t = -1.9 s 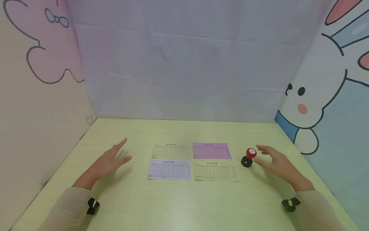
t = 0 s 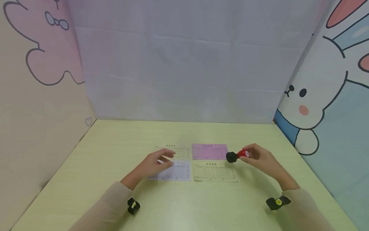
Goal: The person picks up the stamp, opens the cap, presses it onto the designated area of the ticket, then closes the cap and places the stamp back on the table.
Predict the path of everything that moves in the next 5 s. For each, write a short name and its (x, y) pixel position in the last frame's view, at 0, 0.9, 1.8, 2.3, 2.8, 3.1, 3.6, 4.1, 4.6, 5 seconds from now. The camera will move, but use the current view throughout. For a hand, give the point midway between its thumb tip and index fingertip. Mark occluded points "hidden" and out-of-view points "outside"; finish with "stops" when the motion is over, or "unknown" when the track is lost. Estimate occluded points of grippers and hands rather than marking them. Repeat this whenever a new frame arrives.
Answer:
red-handled stamp with black base: (238, 155) (216, 162) (212, 163) (212, 164) (212, 166) (212, 165) (212, 166) (214, 164) (215, 159) (220, 159)
round black stamp cap: (228, 158) (206, 164) (200, 163) (199, 164) (200, 165) (200, 164) (200, 165) (193, 163) (191, 159) (193, 159)
left hand: (174, 159) (197, 162) (204, 162) (203, 164) (203, 164) (203, 165) (203, 166) (195, 165) (193, 160) (195, 160)
right hand: (241, 154) (222, 163) (216, 164) (216, 165) (217, 167) (217, 166) (217, 167) (219, 164) (219, 159) (224, 159)

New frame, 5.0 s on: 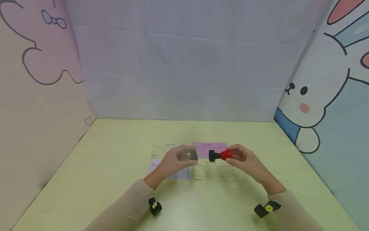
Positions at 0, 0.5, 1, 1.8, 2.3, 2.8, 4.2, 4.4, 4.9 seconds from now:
red-handled stamp with black base: (220, 155) (231, 156) (242, 153) (253, 149) (253, 149) (253, 150) (249, 152) (247, 153) (239, 152)
round black stamp cap: (194, 155) (203, 159) (217, 163) (240, 169) (248, 174) (247, 175) (251, 180) stops
left hand: (195, 156) (203, 159) (217, 163) (241, 170) (249, 175) (247, 177) (231, 166) (222, 161) (195, 149)
right hand: (225, 155) (237, 155) (247, 149) (255, 146) (256, 146) (257, 147) (251, 147) (247, 147) (239, 146)

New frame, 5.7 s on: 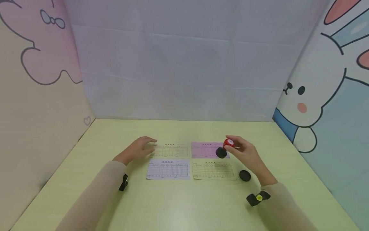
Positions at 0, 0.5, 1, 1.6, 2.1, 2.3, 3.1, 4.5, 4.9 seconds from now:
red-handled stamp with black base: (225, 148) (217, 148) (200, 147) (186, 147) stops
right hand: (225, 142) (216, 142) (198, 142) (182, 142) (177, 142) stops

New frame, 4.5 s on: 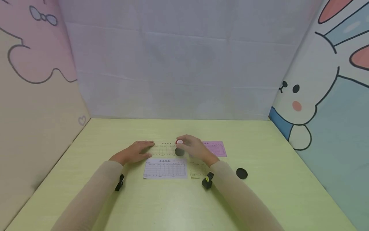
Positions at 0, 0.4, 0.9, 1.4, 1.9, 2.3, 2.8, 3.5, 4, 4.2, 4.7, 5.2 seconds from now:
red-handled stamp with black base: (179, 148) (179, 147) (178, 148) (178, 149) (178, 147) (181, 144) (188, 141) (200, 141) (207, 144) (211, 145) (217, 145) (221, 147)
right hand: (176, 142) (175, 142) (174, 142) (174, 143) (174, 142) (177, 137) (185, 134) (197, 134) (205, 137) (208, 138) (214, 139) (219, 141)

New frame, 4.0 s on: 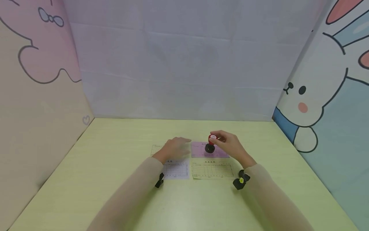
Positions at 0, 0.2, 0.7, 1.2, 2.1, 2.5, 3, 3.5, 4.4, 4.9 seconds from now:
red-handled stamp with black base: (211, 144) (215, 145) (221, 145) (225, 148) stops
right hand: (209, 137) (212, 138) (218, 139) (223, 141) stops

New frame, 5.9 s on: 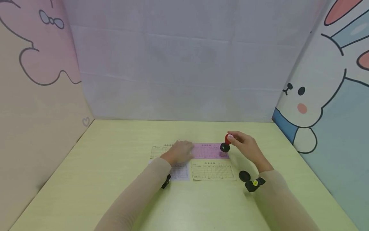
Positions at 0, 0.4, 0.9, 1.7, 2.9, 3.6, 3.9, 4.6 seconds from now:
red-handled stamp with black base: (227, 143) (228, 142) (221, 143) (204, 149) (188, 161) (182, 167) stops
left hand: (194, 150) (194, 150) (187, 146) (167, 154) (150, 169) stops
right hand: (227, 135) (229, 133) (221, 135) (202, 143) (185, 155) (178, 162) stops

